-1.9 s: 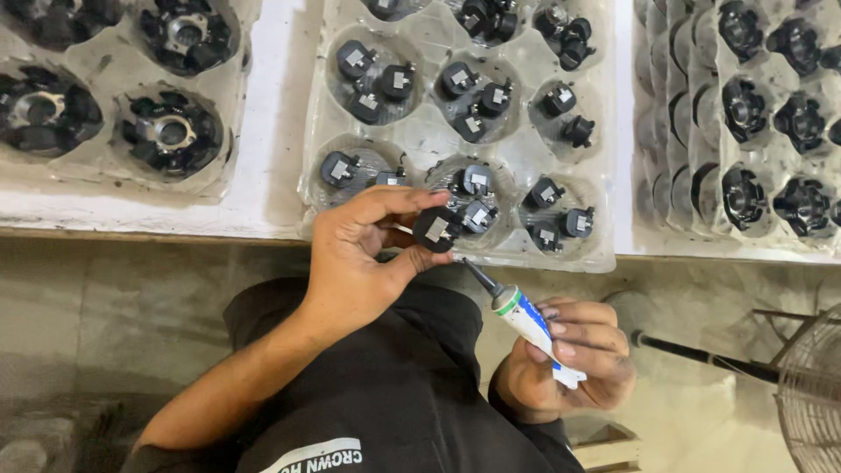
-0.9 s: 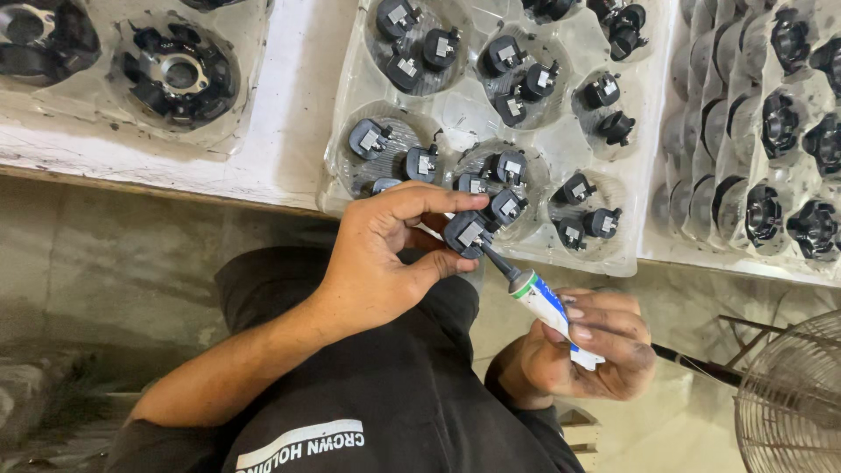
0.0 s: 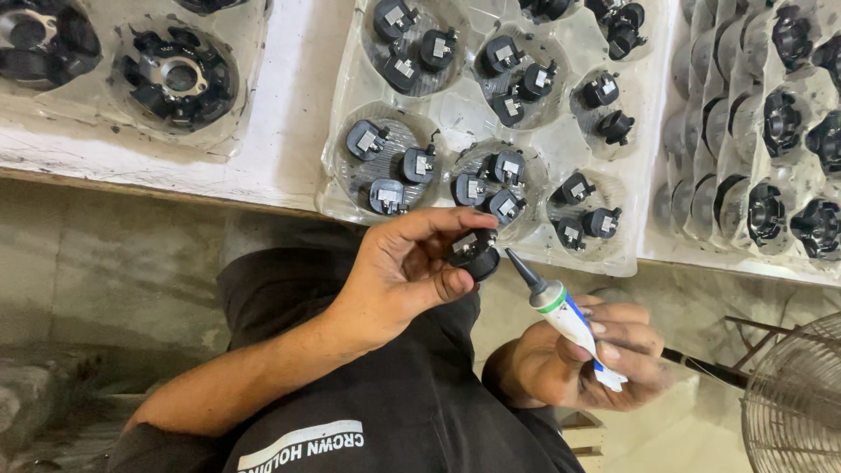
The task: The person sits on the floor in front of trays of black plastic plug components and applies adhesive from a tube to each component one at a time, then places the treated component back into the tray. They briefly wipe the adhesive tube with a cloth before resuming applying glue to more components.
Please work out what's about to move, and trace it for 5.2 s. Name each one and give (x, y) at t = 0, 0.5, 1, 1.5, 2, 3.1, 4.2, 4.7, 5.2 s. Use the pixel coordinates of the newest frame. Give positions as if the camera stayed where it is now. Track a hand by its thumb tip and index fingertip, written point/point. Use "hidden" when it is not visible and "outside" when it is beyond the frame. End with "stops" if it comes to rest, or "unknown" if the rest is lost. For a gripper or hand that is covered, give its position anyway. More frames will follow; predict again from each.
white and blue adhesive tube: (568, 319) (544, 308) (541, 297) (618, 328) (641, 340) (648, 314) (611, 287) (529, 299) (519, 282)
black plastic plug component: (474, 254) (472, 257) (466, 254) (489, 266) (601, 109) (592, 128) stops
black plastic plug component: (601, 89) (601, 89) (601, 89) (601, 89) (601, 89) (599, 100) (472, 215) (452, 206) (442, 215)
left hand: (471, 282)/(481, 224) (461, 278)/(478, 230) (454, 270)/(473, 228) (479, 285)/(503, 241) (589, 137)/(585, 92) (565, 102)/(597, 94) (463, 242)/(477, 183) (457, 234)/(457, 175) (443, 238)/(449, 184)
right hand: (575, 342)/(608, 350) (556, 322)/(589, 336) (559, 313)/(591, 327) (636, 348)/(661, 360) (666, 361)/(682, 377) (665, 333)/(697, 345) (636, 319)/(642, 305) (557, 324)/(578, 326) (541, 299)/(564, 313)

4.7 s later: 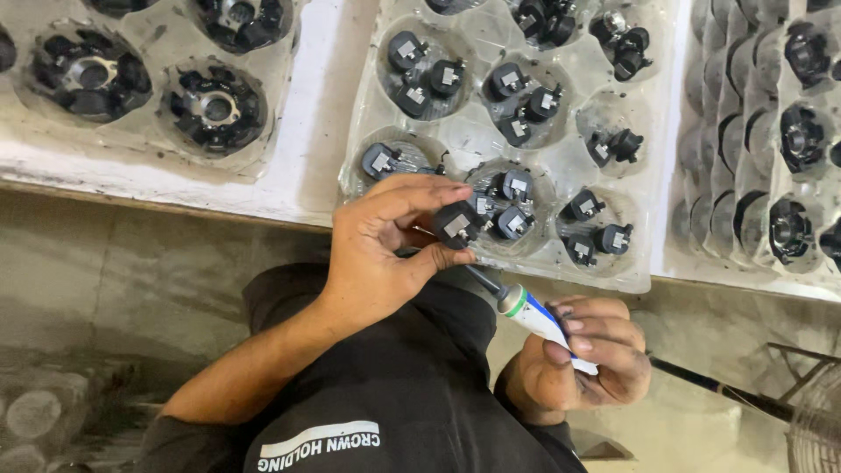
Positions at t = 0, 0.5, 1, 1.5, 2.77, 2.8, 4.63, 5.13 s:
white and blue adhesive tube: (534, 317) (524, 299) (527, 306) (528, 311) (534, 324) (534, 325) (669, 357) (674, 349)
black plastic plug component: (456, 225) (449, 234) (454, 238) (452, 235) (463, 272) (463, 273) hidden hidden
black plastic plug component: (626, 146) (626, 146) (626, 146) (626, 146) (626, 146) (626, 146) hidden (685, 164)
left hand: (463, 251)/(461, 195) (448, 255)/(453, 204) (453, 264)/(458, 211) (451, 261)/(452, 208) (446, 290)/(473, 257) (445, 289)/(473, 257) (611, 139)/(630, 127) (672, 183)/(699, 162)
right hand: (561, 341)/(584, 344) (545, 316)/(570, 330) (544, 312)/(567, 333) (543, 313)/(565, 338) (539, 333)/(570, 355) (539, 333)/(570, 354) (690, 377)/(709, 394) (675, 368)/(696, 380)

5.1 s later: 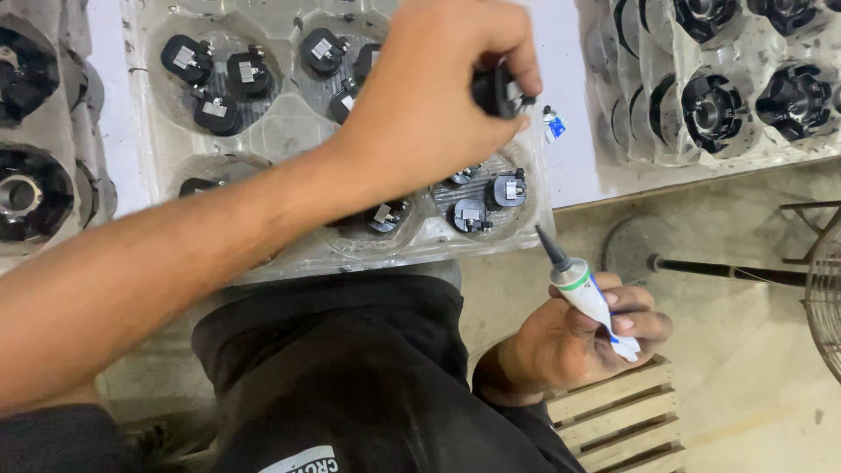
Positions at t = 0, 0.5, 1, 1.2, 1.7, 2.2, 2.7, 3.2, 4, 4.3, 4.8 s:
white and blue adhesive tube: (585, 296) (457, 359) (422, 342) (423, 340) (424, 343) (419, 352) (437, 346) (422, 345) (519, 342) (564, 271) (623, 255)
black plastic plug component: (499, 92) (303, 286) (269, 303) (274, 303) (284, 298) (306, 292) (312, 312) (326, 311) (328, 275) (430, 111) (509, 68)
left hand: (508, 116)/(514, 84) (338, 294)/(312, 239) (310, 304)/(281, 253) (311, 310)/(289, 256) (315, 311)/(298, 255) (339, 312)/(318, 248) (328, 331)/(328, 265) (328, 329)/(345, 273) (345, 301)/(335, 237) (447, 138)/(436, 79) (502, 84)/(503, 47)
right hand: (585, 319)/(617, 322) (446, 379)/(495, 375) (429, 345)/(472, 360) (437, 335)/(464, 357) (440, 338)/(469, 360) (432, 360)/(462, 370) (443, 372)/(489, 372) (426, 361)/(473, 367) (525, 365)/(578, 368) (588, 296)/(650, 299) (643, 296)/(669, 281)

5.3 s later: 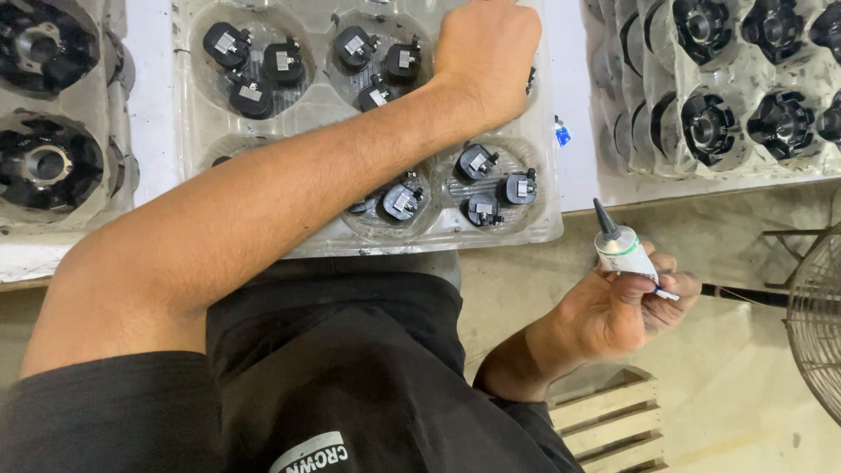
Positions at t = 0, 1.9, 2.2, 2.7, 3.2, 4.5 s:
white and blue adhesive tube: (628, 260) (488, 202) (461, 204) (392, 222) (380, 234) (372, 275)
black plastic plug component: hidden outside (209, 101) (184, 175) (163, 194) (32, 237)
left hand: (503, 81)/(506, 63) outside (280, 164)/(227, 92) (288, 219)/(293, 160) (270, 229)/(293, 178) (253, 239)/(207, 188)
right hand: (645, 291)/(664, 280) (489, 217)/(532, 214) (467, 224)/(509, 218) (396, 218)/(454, 237) (379, 236)/(439, 251) (375, 268)/(421, 289)

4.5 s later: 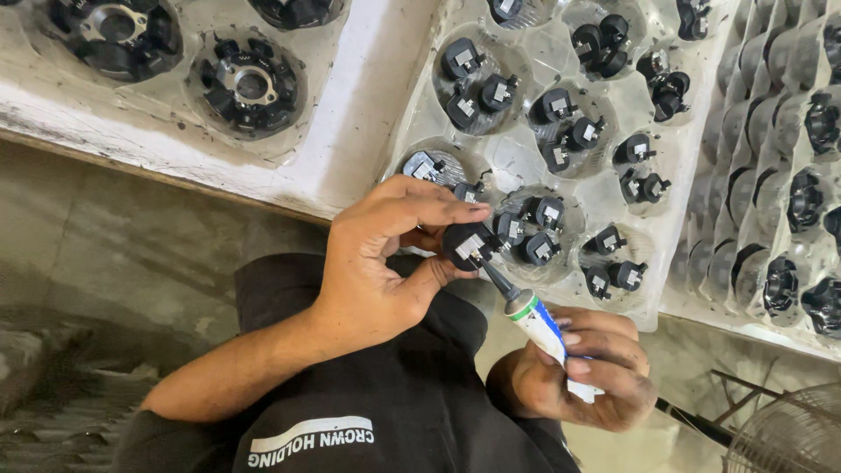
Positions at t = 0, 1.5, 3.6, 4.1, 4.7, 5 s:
white and blue adhesive tube: (540, 327) (592, 342) (272, 186) (250, 151) (236, 240) (235, 264)
grey knitted cloth: hidden hidden hidden (144, 124) (138, 217) (120, 259)
black plastic plug component: (469, 246) hidden outside stops
left hand: (471, 262)/(480, 214) (506, 46)/(480, 30) unknown
right hand: (555, 326)/(583, 357) (600, 362)/(636, 380) (288, 195)/(347, 188) (271, 152)/(288, 138) (289, 228)/(280, 214) (276, 255)/(261, 222)

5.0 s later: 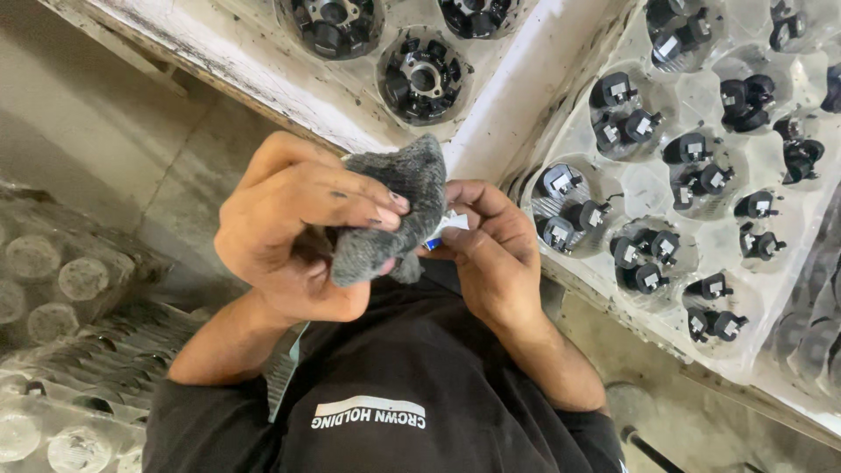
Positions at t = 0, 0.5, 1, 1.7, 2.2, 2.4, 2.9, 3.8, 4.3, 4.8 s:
white and blue adhesive tube: (440, 227) (429, 245) (447, 254) (459, 258) (453, 262) (457, 260) (463, 265) (467, 276) (497, 289) (538, 276)
grey knitted cloth: (397, 200) (407, 206) (426, 212) (438, 218) (444, 216) (447, 215) (446, 205) (454, 217) (478, 241) (498, 276)
left hand: (383, 233)/(374, 202) (392, 212)/(391, 182) (421, 204)/(409, 188) (435, 205)/(432, 194) (440, 212)/(433, 193) (445, 216)/(440, 202) (449, 199)/(439, 178) (449, 202)/(448, 196) (459, 253)/(463, 228) (488, 326)/(478, 301)
right hand: (451, 229)/(440, 199) (426, 268)/(428, 255) (437, 282)/(442, 271) (466, 262)/(456, 274) (457, 288)/(444, 286) (457, 284)/(448, 293) (464, 321)/(455, 300) (460, 328)/(494, 317) (495, 334)/(519, 304) (508, 295)/(517, 276)

